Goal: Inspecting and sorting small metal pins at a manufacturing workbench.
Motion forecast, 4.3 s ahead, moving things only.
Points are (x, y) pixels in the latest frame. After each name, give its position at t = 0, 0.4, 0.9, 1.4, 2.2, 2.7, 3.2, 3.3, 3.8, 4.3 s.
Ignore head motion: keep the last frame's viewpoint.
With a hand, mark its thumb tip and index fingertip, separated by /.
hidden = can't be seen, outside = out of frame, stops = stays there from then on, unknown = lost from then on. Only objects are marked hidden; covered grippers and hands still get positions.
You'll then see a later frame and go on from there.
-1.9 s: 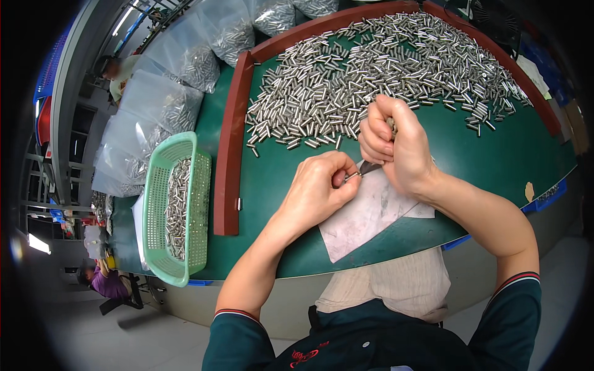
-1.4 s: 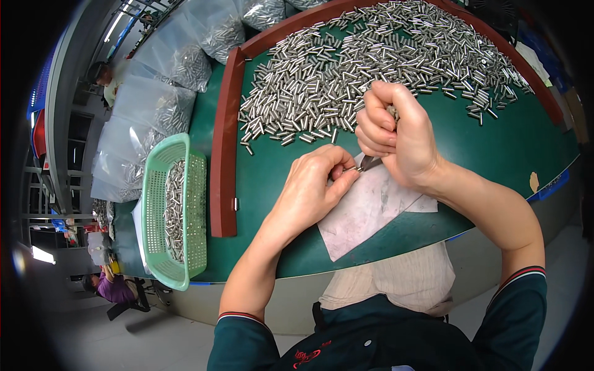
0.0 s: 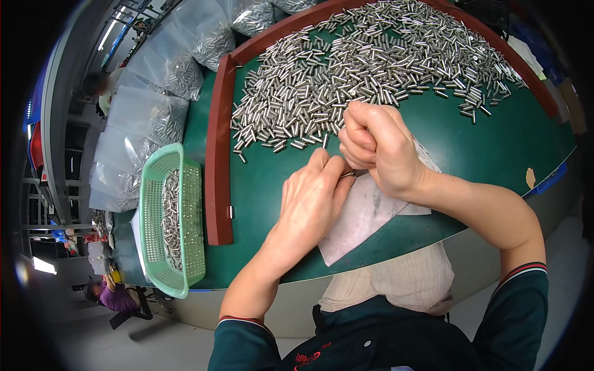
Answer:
small silver metal pin: (348, 173) (334, 160) (327, 153) (324, 151) hidden hidden hidden hidden hidden hidden
small silver metal pin: hidden hidden hidden hidden hidden hidden (281, 150) (281, 150) (278, 152) (284, 137)
left hand: (345, 181)/(335, 177) (329, 154)/(334, 160) (319, 144)/(339, 147) (311, 140)/(329, 146) (283, 149)/(272, 143) (283, 147)/(258, 163) (284, 153)/(268, 152) (284, 152)/(269, 151) (281, 151)/(271, 154) (278, 132)/(281, 144)
right hand: (351, 102)/(372, 142) (354, 98)/(377, 136) (356, 101)/(375, 136) (355, 99)/(377, 134) (356, 101)/(376, 134) (354, 97)/(375, 131) (353, 93)/(375, 129) unknown

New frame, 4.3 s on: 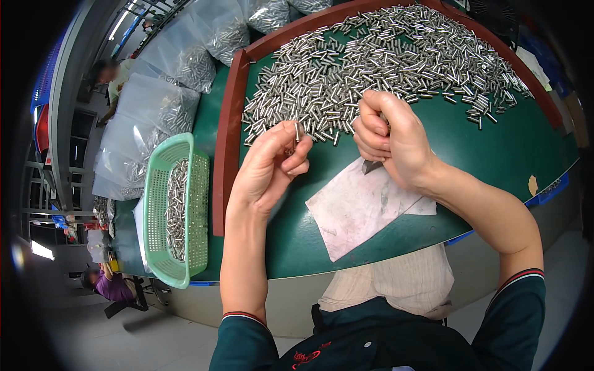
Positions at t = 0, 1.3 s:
small silver metal pin: (298, 132) (324, 136)
left hand: (293, 126)/(294, 138) (319, 136)/(322, 141)

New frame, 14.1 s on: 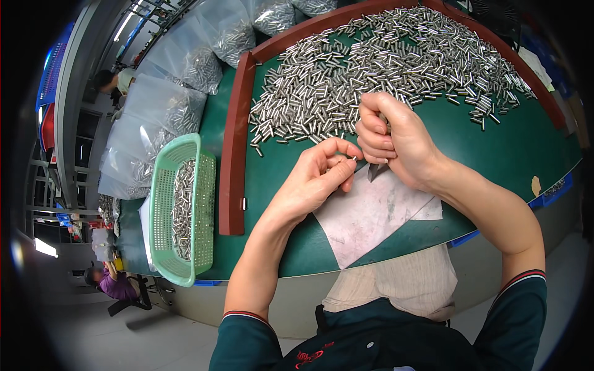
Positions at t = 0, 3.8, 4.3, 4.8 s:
small silver metal pin: (353, 160) (359, 169) stops
left hand: (354, 162)/(358, 158) (361, 176)/(364, 169) stops

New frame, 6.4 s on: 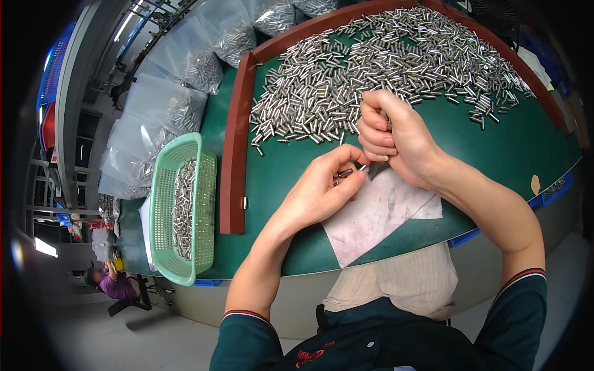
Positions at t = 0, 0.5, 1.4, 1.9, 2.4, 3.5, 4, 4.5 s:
small silver metal pin: (362, 168) (363, 169) (364, 169) (363, 171) (364, 171) (337, 145) (332, 142) (316, 151)
left hand: (361, 177)/(362, 169) (360, 178)/(363, 167) (360, 180)/(363, 167) (360, 181)/(364, 167) (361, 181)/(366, 166) (333, 143)/(348, 143) (326, 137)/(345, 139) (311, 128)/(324, 143)

